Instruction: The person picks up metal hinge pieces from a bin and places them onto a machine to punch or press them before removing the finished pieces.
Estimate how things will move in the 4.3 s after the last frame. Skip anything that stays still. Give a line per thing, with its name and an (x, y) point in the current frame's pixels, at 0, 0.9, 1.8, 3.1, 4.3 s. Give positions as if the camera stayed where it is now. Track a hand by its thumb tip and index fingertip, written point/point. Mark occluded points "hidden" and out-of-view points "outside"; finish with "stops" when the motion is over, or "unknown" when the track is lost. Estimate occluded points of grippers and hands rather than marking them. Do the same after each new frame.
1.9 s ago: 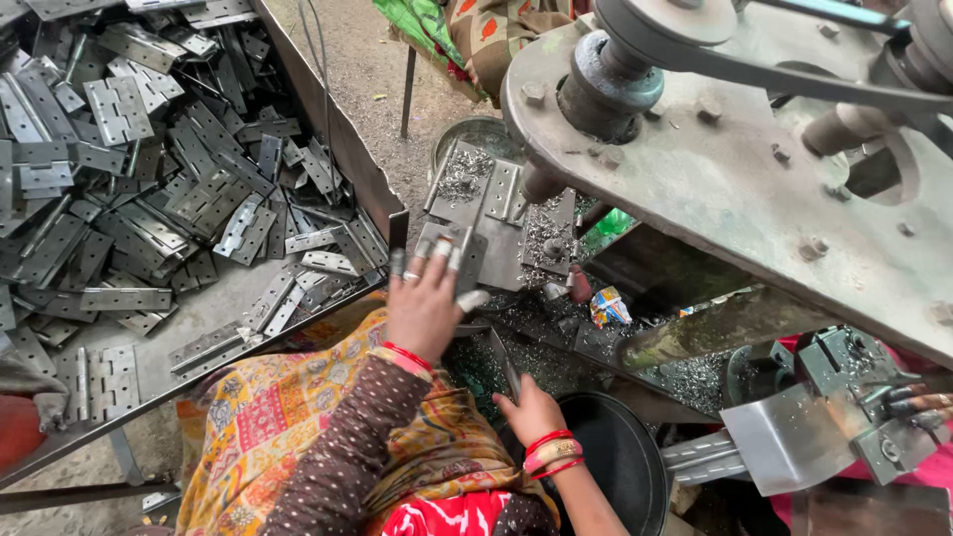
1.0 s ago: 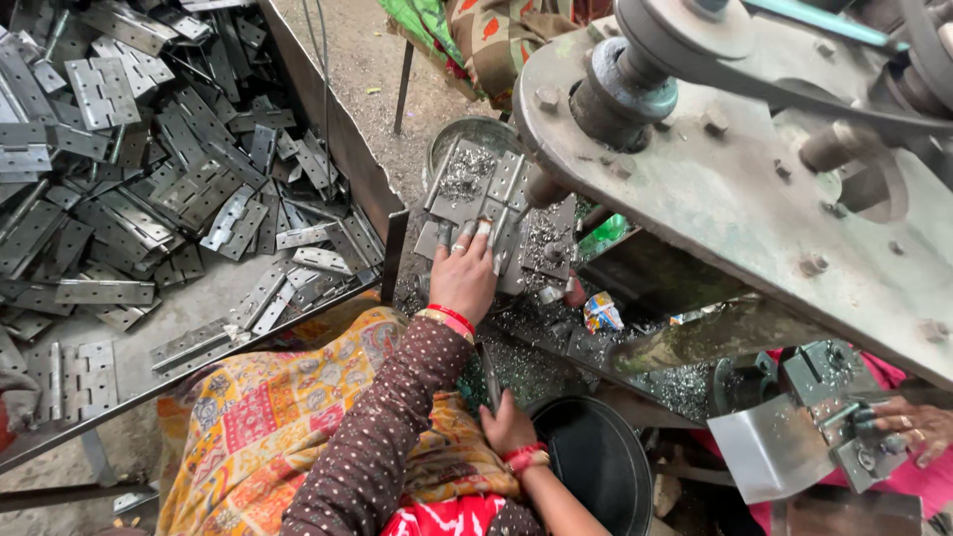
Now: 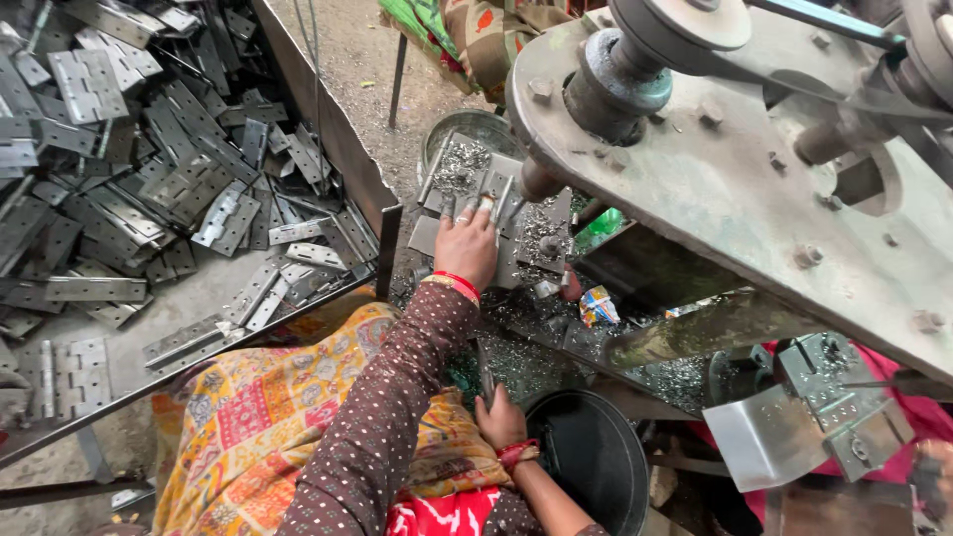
steel hinge: (487, 197) (488, 220) (483, 246) (491, 237) (490, 200)
left hand: (489, 234)/(488, 221) (488, 268)/(488, 250) (469, 275)/(465, 249) (485, 261)/(483, 240) (485, 248)/(485, 231)

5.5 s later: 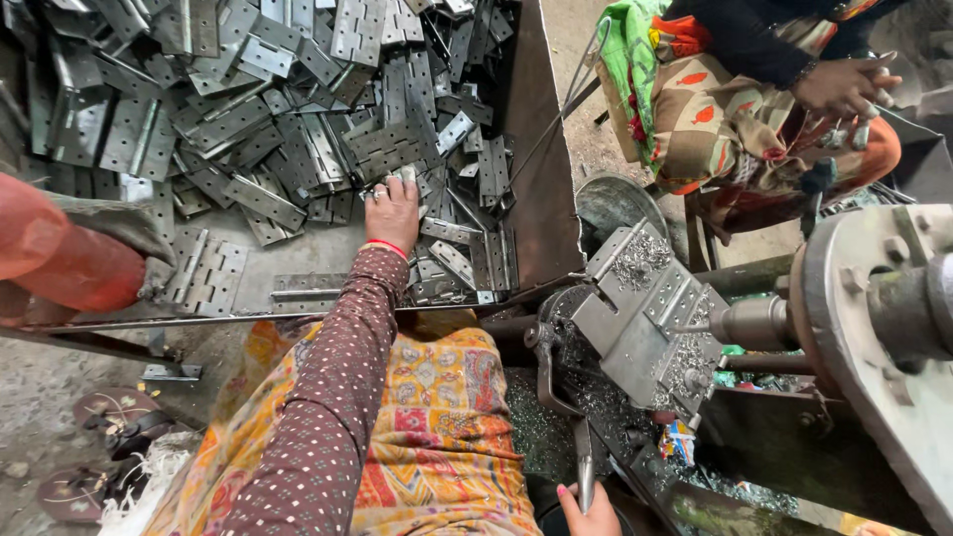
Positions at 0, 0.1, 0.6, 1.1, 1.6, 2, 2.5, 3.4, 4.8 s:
steel hinge: (399, 182) (405, 182) (466, 255) (688, 403) (697, 379) (693, 361) (700, 366) (701, 351) (705, 321)
metal machine lever handle: (584, 462) (584, 462) (585, 456) (577, 457) (580, 458) (563, 456) (553, 449) (556, 451) (578, 445)
left hand: (406, 197)/(404, 174) (409, 193)/(407, 180) (450, 237)/(444, 207) (632, 406)/(642, 364) (652, 369)/(649, 346) (650, 360)/(650, 336) (645, 368)/(646, 346) (645, 356)/(646, 338) (650, 335)/(648, 323)
right hand: (557, 484)/(570, 489) (558, 483)/(571, 487) (563, 479)/(576, 484) (557, 484)/(574, 491) (561, 486)/(575, 494) (546, 478)/(563, 482) (537, 474)/(553, 477) (538, 475)/(554, 480) (556, 475)/(578, 481)

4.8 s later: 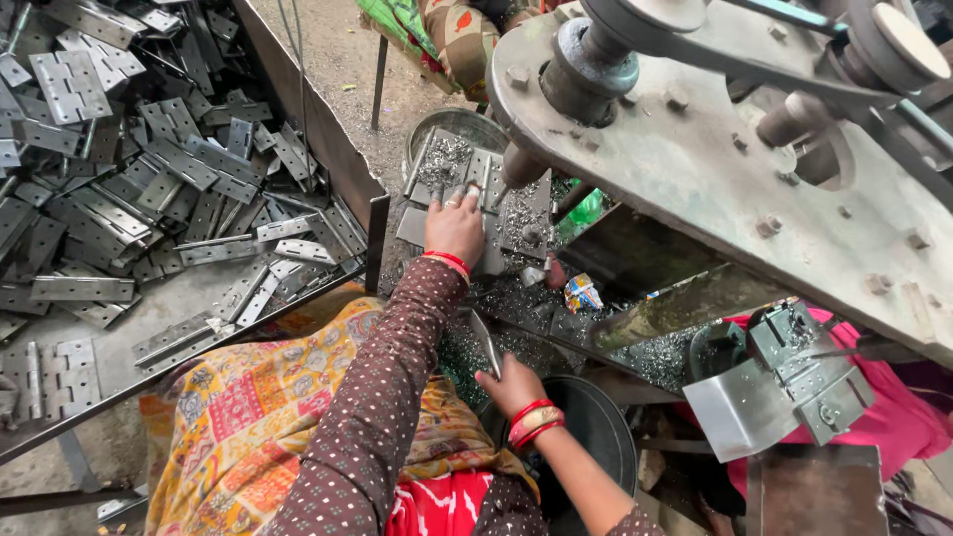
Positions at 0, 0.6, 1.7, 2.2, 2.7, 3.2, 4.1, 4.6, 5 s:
steel hinge: (478, 182) (478, 183) (497, 268) (475, 234) (474, 224) (476, 224) (476, 205) (486, 194) (482, 180)
metal machine lever handle: (487, 344) (484, 345) (483, 341) (484, 342) (479, 359) (485, 348) (472, 359) (477, 365) (488, 351)
left hand: (476, 221)/(475, 213) (477, 216)/(476, 215) (480, 281)/(483, 270) (472, 264)/(463, 230) (474, 251)/(470, 234) (471, 246)/(468, 231) (473, 236)/(469, 224) stops
right hand: (479, 377)/(502, 372) (477, 377)/(500, 375) (476, 371)/(496, 368) (474, 376)/(494, 375) (473, 382)/(488, 381) (479, 377)/(498, 376) (467, 386)/(483, 383) (470, 388)/(484, 385) (480, 384)/(503, 384)

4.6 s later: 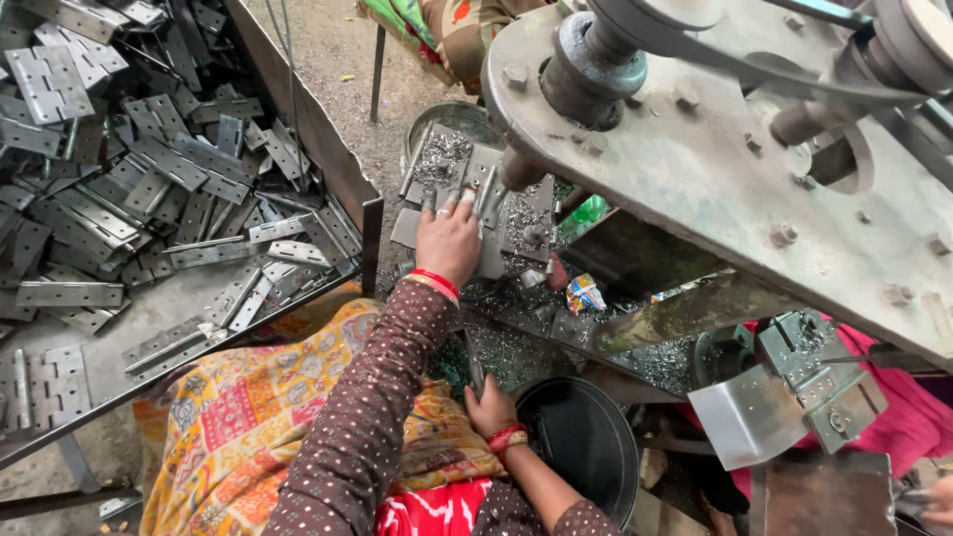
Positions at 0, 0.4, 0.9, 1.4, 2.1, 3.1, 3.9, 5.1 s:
steel hinge: (479, 191) (475, 176) (476, 171) (476, 171) (476, 171) (476, 171) (476, 171) hidden
steel hinge: (207, 253) (207, 253) (207, 253) (162, 258) (466, 244) (463, 227) (465, 215) (472, 179)
metal machine lever handle: (474, 363) (485, 349) (486, 360) (490, 353) stops
left hand: (472, 228)/(470, 218) (470, 228)/(467, 217) (420, 244)/(425, 220) (185, 258)/(179, 246) (468, 285)/(468, 249) (460, 249)/(454, 230) (463, 243)/(460, 228) (473, 224)/(473, 215)

